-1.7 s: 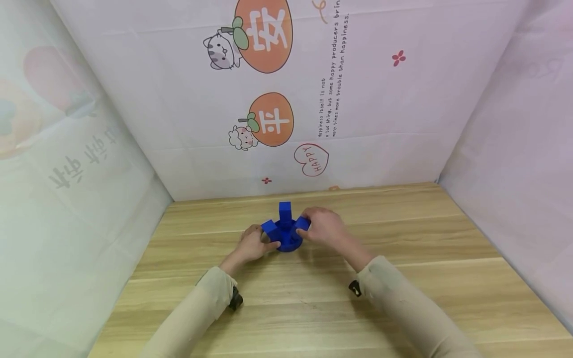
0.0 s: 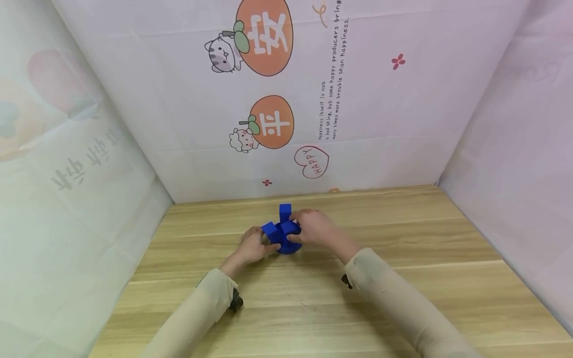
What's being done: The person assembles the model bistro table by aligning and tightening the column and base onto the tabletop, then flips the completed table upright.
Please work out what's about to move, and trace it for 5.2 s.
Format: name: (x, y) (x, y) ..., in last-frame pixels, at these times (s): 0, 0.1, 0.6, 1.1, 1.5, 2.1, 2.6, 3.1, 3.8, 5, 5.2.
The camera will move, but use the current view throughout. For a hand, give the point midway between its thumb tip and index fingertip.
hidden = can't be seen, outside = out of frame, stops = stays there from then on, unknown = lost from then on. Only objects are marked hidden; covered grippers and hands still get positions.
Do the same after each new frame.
blue model table leg: (290, 230) (290, 229) (291, 227) (295, 226) (298, 227) (298, 230) (299, 231) (298, 231) (298, 232) (301, 215) (301, 213)
right hand: (295, 229) (297, 228) (292, 224) (300, 224) (300, 227) (302, 231) (303, 231) (303, 231) (305, 239) (309, 232) (309, 230)

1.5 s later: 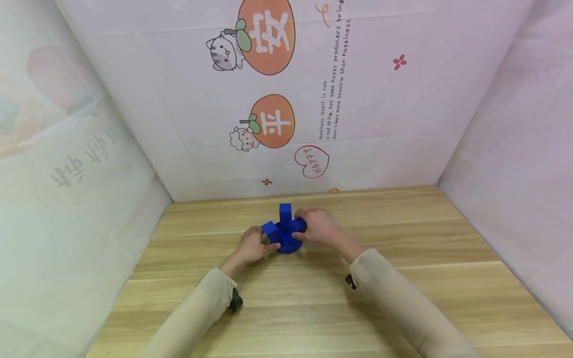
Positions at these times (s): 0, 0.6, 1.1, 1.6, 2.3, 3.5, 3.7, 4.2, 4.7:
blue round model tabletop with attached legs: (287, 239) (287, 239) (287, 239) (287, 239) (286, 238) (288, 230) (288, 228) (289, 223) (295, 223)
blue model table leg: (298, 227) (298, 230) (299, 231) (298, 230) (298, 231) (301, 215) (301, 212) (300, 204) (309, 202)
left hand: (277, 235) (277, 235) (276, 235) (277, 236) (278, 237) (282, 239) (279, 236) (280, 230) (284, 223)
right hand: (300, 226) (303, 230) (304, 230) (303, 230) (305, 238) (310, 232) (310, 230) (310, 224) (317, 225)

